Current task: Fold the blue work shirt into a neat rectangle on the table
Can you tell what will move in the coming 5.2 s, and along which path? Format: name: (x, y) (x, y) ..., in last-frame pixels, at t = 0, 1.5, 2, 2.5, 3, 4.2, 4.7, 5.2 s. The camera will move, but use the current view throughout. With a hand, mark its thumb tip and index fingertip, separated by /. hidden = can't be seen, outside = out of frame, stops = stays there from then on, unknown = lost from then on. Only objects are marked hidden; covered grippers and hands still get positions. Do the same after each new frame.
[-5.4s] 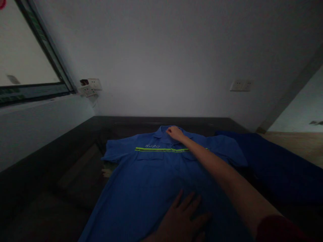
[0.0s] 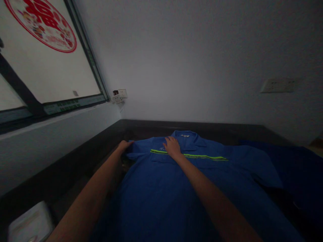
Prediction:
left hand: (136, 141)/(131, 143) (132, 152)/(131, 144) (134, 155)/(139, 149) (134, 159)/(139, 156) (136, 161)/(140, 158) (128, 162)/(132, 159) (168, 156)/(172, 149) (219, 151)/(219, 144)
right hand: (164, 143)/(165, 138) (161, 145)/(165, 140) (161, 145)/(165, 141) (162, 145)/(165, 141) (162, 145)/(165, 141) (162, 144)/(164, 140) (206, 140)/(203, 138) unknown

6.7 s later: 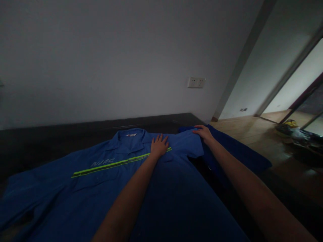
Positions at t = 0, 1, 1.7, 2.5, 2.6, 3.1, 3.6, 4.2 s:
blue work shirt with neon stripe: (131, 195) (130, 197) (132, 198) (132, 198) (132, 198) (133, 187) (130, 187) (130, 189)
right hand: (192, 133)/(194, 128) (195, 149)/(196, 148) (203, 151)/(202, 144) (167, 138)/(165, 138) (157, 134)/(156, 135) (142, 131)/(141, 127) (144, 128)/(144, 128) (143, 128)/(142, 129)

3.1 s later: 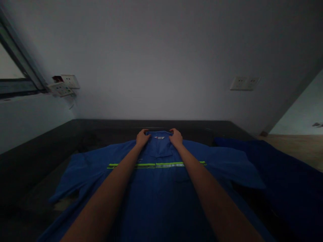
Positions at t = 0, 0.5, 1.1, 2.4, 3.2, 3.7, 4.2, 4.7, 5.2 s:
left hand: (150, 135)/(148, 131) (147, 130)/(146, 131) (145, 134)/(146, 132) (145, 134)/(145, 133) (148, 137)/(147, 135) (146, 136)/(145, 136) (145, 134)/(146, 134) (143, 138)/(141, 134) (149, 141)/(146, 135)
right hand: (171, 136)/(170, 131) (174, 132)/(175, 133) (174, 133)/(172, 133) (181, 143)/(178, 136) (171, 137)/(171, 133) (172, 135)/(172, 135) (173, 135)/(173, 136) (174, 140)/(176, 135) (180, 135)/(175, 132)

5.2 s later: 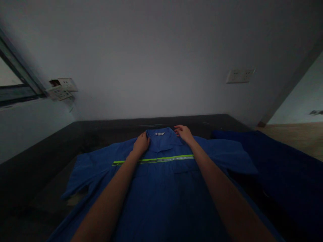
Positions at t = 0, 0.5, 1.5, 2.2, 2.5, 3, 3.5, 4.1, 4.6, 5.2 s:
left hand: (149, 138)/(146, 132) (152, 140)/(148, 134) (139, 135)/(138, 137) (152, 138)/(149, 133) (152, 138)/(149, 133) unknown
right hand: (178, 130)/(174, 128) (167, 139)/(168, 134) (167, 139)/(168, 135) (167, 139)/(168, 135) (167, 137)/(168, 133) (171, 130)/(168, 128) (170, 129)/(167, 128) (167, 131)/(167, 128) (157, 160)/(157, 151) (158, 161)/(158, 151)

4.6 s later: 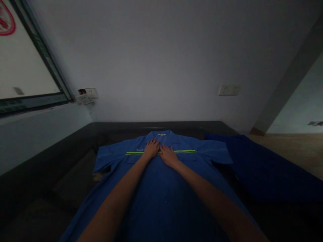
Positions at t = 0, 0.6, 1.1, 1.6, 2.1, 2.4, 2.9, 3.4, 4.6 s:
blue work shirt with neon stripe: (163, 186) (163, 186) (164, 187) (164, 187) (165, 188) (165, 188) (165, 187) (161, 188) (154, 184)
left hand: (159, 146)/(160, 141) (131, 143)/(133, 138) (101, 155)/(97, 158) unknown
right hand: (159, 153)/(160, 147) (160, 154)/(160, 146) (121, 160)/(130, 149) (115, 164)/(129, 151) (137, 146)/(137, 143) (142, 145)/(145, 139) (143, 150)/(141, 143) (139, 144)/(136, 141) (124, 148)/(125, 143)

